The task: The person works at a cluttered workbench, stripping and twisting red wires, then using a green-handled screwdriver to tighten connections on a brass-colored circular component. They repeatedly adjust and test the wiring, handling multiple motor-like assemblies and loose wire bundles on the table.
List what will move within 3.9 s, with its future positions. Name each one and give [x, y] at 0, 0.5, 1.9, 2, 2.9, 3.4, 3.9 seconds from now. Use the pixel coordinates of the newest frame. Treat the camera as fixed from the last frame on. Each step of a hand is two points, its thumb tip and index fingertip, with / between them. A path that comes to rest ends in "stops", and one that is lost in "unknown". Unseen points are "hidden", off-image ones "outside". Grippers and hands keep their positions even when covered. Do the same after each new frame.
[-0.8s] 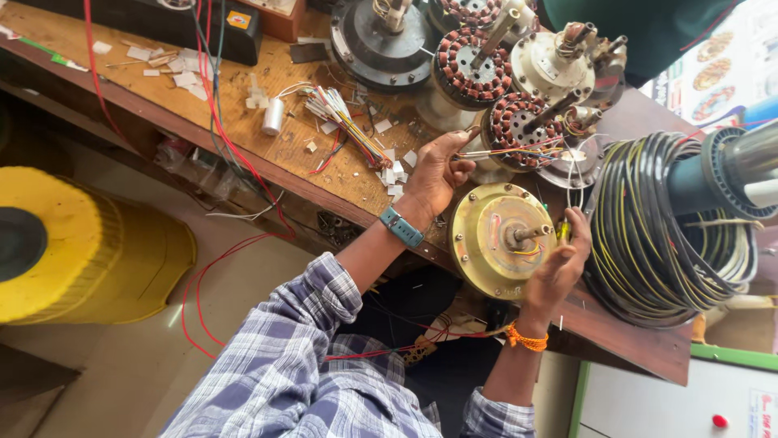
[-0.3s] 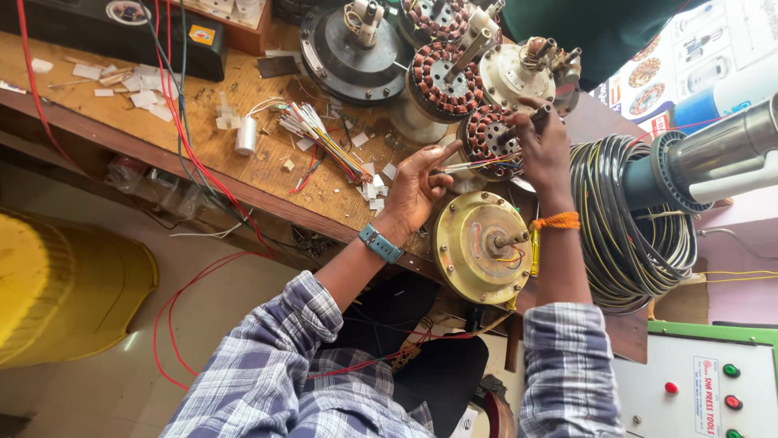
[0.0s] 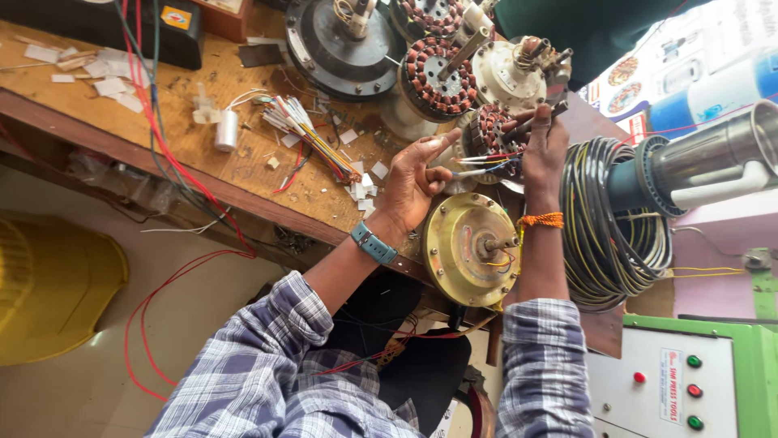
left hand: [432, 144]/[442, 140] [443, 146]/[451, 145] [483, 183]/[476, 177] [484, 179]/[480, 179] [401, 262]/[401, 265] [428, 154]/[436, 153] [437, 256]/[443, 236]
right hand: [548, 105]/[520, 118] [560, 105]/[526, 119] [525, 108]/[507, 123] [526, 109]/[507, 125] [579, 131]/[560, 121] [566, 318]/[541, 312] [561, 352]/[543, 351]

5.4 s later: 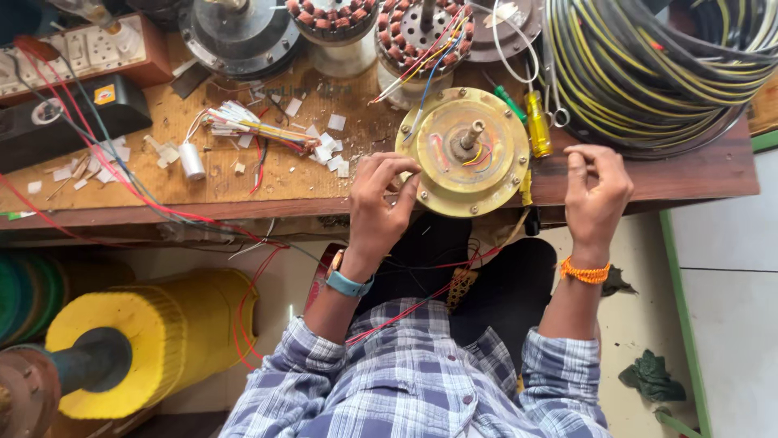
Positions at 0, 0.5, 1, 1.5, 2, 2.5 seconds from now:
large yellow-handled screwdriver: [536, 114] [536, 114] [536, 114] [536, 113] [537, 147] [627, 234]
left hand: [414, 177]/[414, 170] [408, 230]/[407, 223] [455, 282]/[458, 275] [458, 289]/[461, 281] [455, 283]/[459, 273] [449, 247]/[451, 239]
right hand: [573, 152]/[570, 150] [579, 154]/[574, 150] [535, 159]/[551, 156] [537, 145]/[554, 145] [537, 182]/[561, 158] [649, 275]/[697, 258]

